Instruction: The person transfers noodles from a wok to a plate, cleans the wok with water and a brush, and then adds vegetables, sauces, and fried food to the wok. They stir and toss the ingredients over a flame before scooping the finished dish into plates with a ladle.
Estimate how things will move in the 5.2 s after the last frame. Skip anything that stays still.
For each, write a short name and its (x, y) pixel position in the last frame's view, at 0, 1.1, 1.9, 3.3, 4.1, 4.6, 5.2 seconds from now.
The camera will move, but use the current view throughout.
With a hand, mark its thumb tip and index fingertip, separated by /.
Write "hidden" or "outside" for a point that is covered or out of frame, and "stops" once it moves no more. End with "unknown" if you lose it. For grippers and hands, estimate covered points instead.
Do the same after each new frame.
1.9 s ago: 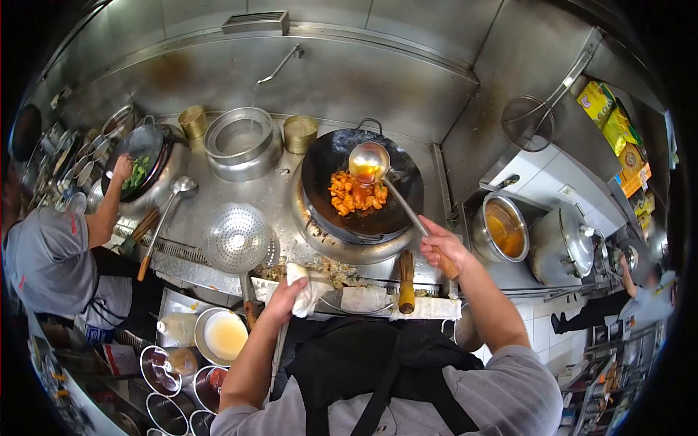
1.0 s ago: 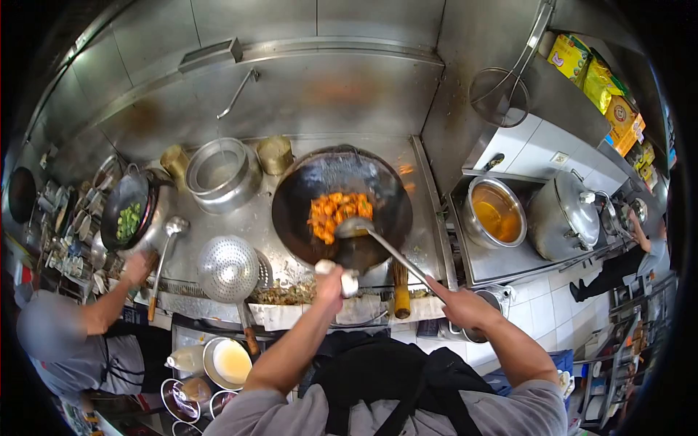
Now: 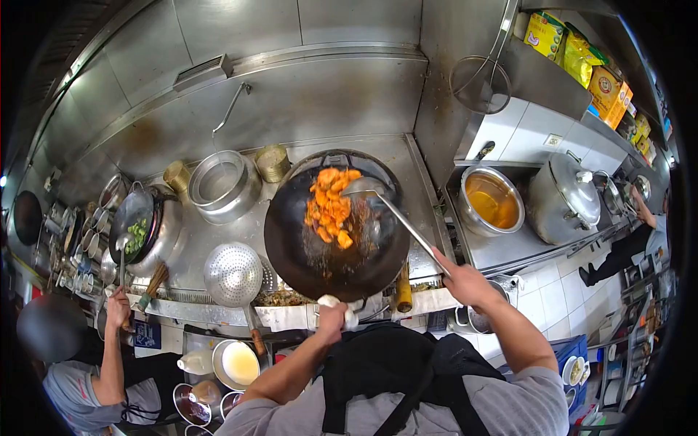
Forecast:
large black wok: (337, 228) (347, 196) (346, 212) (341, 230) (320, 211) (299, 231) (415, 262)
long metal ladle with wooden handle: (410, 228) (457, 222) (479, 231) (428, 213) (401, 239) (406, 226) (450, 275)
white cloth: (339, 311) (329, 253) (334, 265) (318, 291) (321, 277) (299, 280) (356, 327)
orange sauced fried food pieces: (330, 205) (339, 201) (340, 220) (342, 221) (329, 210) (317, 217) (415, 247)
left hand: (344, 297)/(343, 293) (334, 240)/(334, 241) (334, 246)/(338, 247) (326, 281)/(325, 273) (323, 270)/(323, 263) (307, 275)/(305, 267) (365, 317)/(362, 312)
right hand: (452, 278)/(437, 245) (471, 288)/(480, 252) (490, 291)/(495, 257) (457, 276)/(456, 242) (414, 306)/(420, 269) (420, 301)/(428, 261) (463, 315)/(460, 291)

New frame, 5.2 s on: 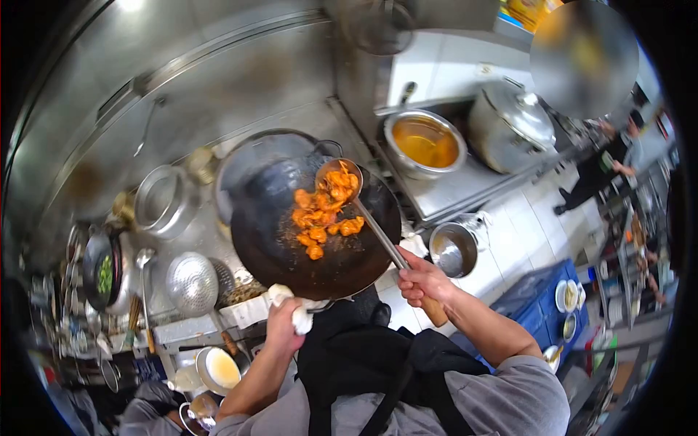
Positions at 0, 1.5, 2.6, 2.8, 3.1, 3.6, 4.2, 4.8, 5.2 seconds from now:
large black wok: (315, 228) outside outside outside outside outside outside outside outside
long metal ladle with wooden handle: (377, 231) outside outside outside outside outside outside outside outside
white cloth: (292, 307) (465, 429) (472, 421) (470, 419) outside outside outside (462, 431) (462, 432)
orange sauced fried food pieces: (326, 210) outside outside outside outside outside outside outside outside
left hand: (298, 295)/(295, 291) (467, 435)/(468, 432) (473, 427)/(473, 429) (475, 426)/(475, 427) outside outside outside outside outside
right hand: (402, 272)/(396, 245) outside outside outside outside outside outside outside outside

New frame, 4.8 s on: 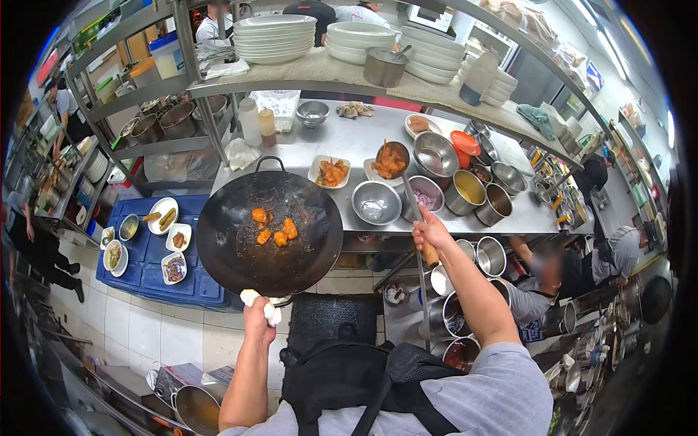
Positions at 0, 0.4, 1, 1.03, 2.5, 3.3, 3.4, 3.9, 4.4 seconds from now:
large black wok: (270, 233) (269, 233) (266, 235) (266, 234) (265, 249) (257, 236) stops
long metal ladle with wooden handle: (412, 202) (407, 204) (408, 203) (409, 202) (304, 264) (360, 200) (361, 197) (364, 195) (362, 216)
right hand: (414, 221)/(417, 202) (408, 227)/(414, 208) (410, 240)/(416, 211) (411, 239)/(417, 211) (327, 289)/(319, 267) (366, 231)/(369, 207) (367, 231)/(370, 207) (375, 231)/(378, 201) (384, 261)/(379, 229)

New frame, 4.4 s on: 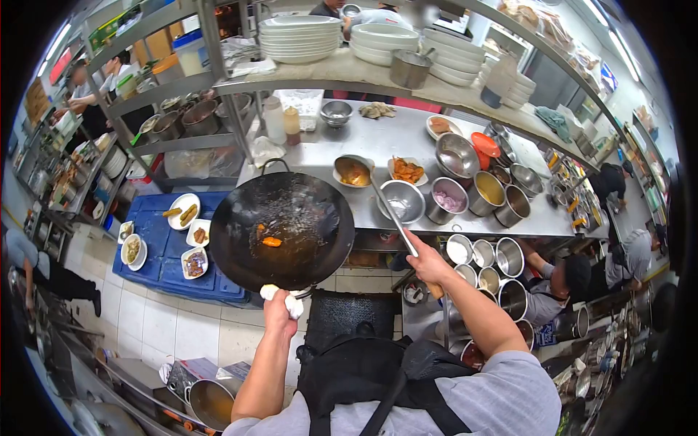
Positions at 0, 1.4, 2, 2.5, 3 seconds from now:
large black wok: (282, 233) (267, 233) (280, 227) (288, 226) outside
long metal ladle with wooden handle: (390, 214) (425, 200) (440, 195) (398, 203) (309, 430)
white cloth: (285, 301) (272, 297) (277, 295) (283, 301) outside
left hand: (286, 288)/(284, 286) (276, 287)/(275, 282) (281, 284)/(279, 283) (279, 287)/(282, 289) outside
right hand: (411, 257)/(407, 226) (426, 230)/(432, 204) (450, 234)/(452, 206) (442, 228)/(418, 205) (330, 328)/(297, 353)

